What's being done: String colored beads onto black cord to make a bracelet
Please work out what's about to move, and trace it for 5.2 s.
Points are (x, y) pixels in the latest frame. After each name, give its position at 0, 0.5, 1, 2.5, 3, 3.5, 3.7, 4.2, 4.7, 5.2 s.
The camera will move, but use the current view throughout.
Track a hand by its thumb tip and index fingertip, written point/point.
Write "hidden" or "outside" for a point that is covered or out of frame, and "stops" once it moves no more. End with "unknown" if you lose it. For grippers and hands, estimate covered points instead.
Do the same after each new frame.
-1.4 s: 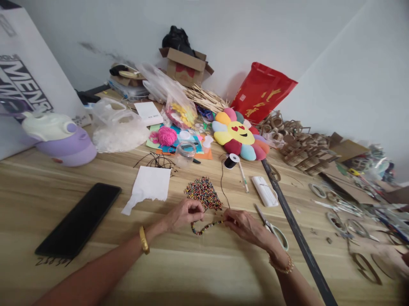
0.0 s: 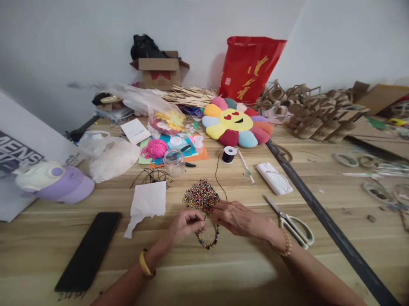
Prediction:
multicolored beaded bracelet: (208, 237) (207, 241) (209, 243) (204, 244) (205, 246) (203, 243) (203, 244) (201, 242) (201, 242) (205, 238)
left hand: (209, 224)/(202, 228) (215, 227)/(205, 230) (214, 228)/(207, 230) (210, 229)/(206, 230) (212, 231)/(209, 233) (209, 226)/(205, 228) (209, 226)/(205, 228) (207, 231)/(203, 228) (209, 233)/(202, 230) (203, 226)/(205, 230)

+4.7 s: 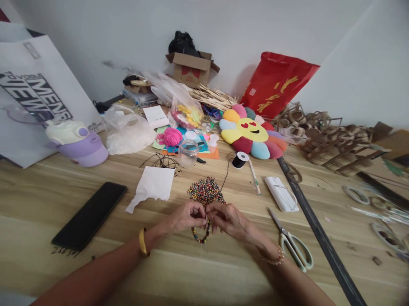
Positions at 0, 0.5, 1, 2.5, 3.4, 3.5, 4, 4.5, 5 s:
multicolored beaded bracelet: (201, 233) (205, 230) (211, 227) (215, 227) (211, 236) (211, 235) (209, 231) (204, 228) (203, 228)
left hand: (211, 226)/(203, 222) (204, 219)/(206, 223) (207, 216)/(210, 221) (213, 218)/(204, 219) (210, 224)/(208, 226) (210, 224)/(207, 227) (211, 220)/(206, 221) (210, 219)/(206, 220) (210, 215)/(206, 219)
right hand: (211, 217)/(206, 219) (211, 217)/(208, 220) (212, 220)/(209, 221) (217, 216)/(214, 220) (213, 220)/(212, 225) (212, 220)/(211, 225) (210, 215)/(211, 221) (208, 215)/(210, 219) (209, 215)/(209, 218)

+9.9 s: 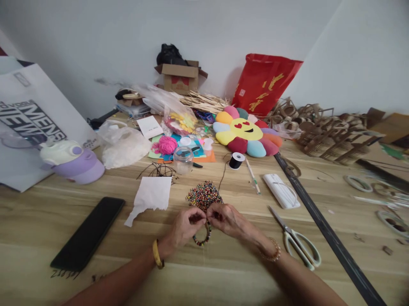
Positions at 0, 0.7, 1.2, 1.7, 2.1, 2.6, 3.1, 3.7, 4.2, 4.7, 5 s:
multicolored beaded bracelet: (202, 235) (202, 228) (203, 228) (202, 226) (203, 224) (205, 221) (204, 220) (208, 224) (206, 233) (206, 221) (202, 219)
left hand: (203, 221)/(205, 222) (203, 217)/(206, 221) (205, 219)/(206, 223) (198, 217)/(199, 226) (194, 216)/(197, 224) (202, 217)/(199, 220) (206, 214)/(204, 216) (207, 222)/(203, 221) (208, 226)/(205, 225) (208, 217)/(202, 219) (206, 213)/(201, 215)
right hand: (212, 220)/(209, 222) (208, 218)/(209, 221) (207, 218)/(209, 221) (208, 216)/(211, 220) (210, 216)/(214, 221) (211, 212)/(214, 220) (210, 212)/(211, 220) (213, 215)/(211, 222) (212, 215)/(211, 224) (213, 204)/(214, 203) (203, 225)/(210, 220)

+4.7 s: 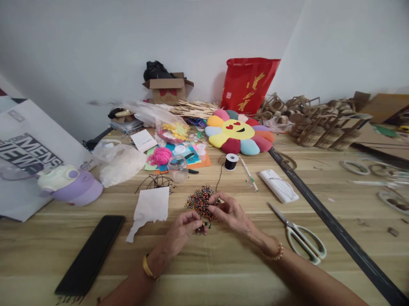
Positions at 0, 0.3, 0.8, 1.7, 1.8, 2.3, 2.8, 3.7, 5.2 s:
multicolored beaded bracelet: (203, 227) (199, 225) (198, 227) (201, 231) (200, 231) (198, 228) (195, 225) (199, 245) (196, 235)
left hand: (204, 222)/(200, 225) (202, 218)/(198, 222) (203, 219)/(198, 224) (201, 221)/(198, 231) (200, 220)/(198, 231) (198, 216)/(199, 228) (199, 211)/(197, 222) (209, 243)/(206, 246) (201, 227)/(205, 232)
right hand: (208, 209)/(210, 207) (201, 231)/(207, 226) (206, 223)/(206, 227) (209, 229)/(210, 236) (209, 230)/(210, 237) (209, 231)/(211, 237) (205, 227)/(202, 232) (207, 232)/(203, 232) (210, 213)/(212, 218)

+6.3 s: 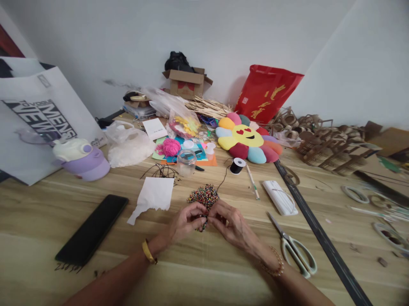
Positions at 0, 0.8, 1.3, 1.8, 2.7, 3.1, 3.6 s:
multicolored beaded bracelet: (201, 225) (200, 229) (202, 227) (201, 218) (193, 230) (194, 236) (197, 236)
left hand: (209, 220)/(206, 217) (209, 224)/(202, 224) (207, 219)/(202, 220) (204, 208)/(201, 215) (208, 216)/(201, 219) (212, 224)/(202, 224) (209, 228)/(206, 238)
right hand: (210, 219)/(211, 224) (211, 221)/(211, 228) (207, 221)/(204, 219) (209, 220)/(209, 227) (212, 218)/(210, 221) (207, 226)/(205, 230) (215, 227)/(210, 230)

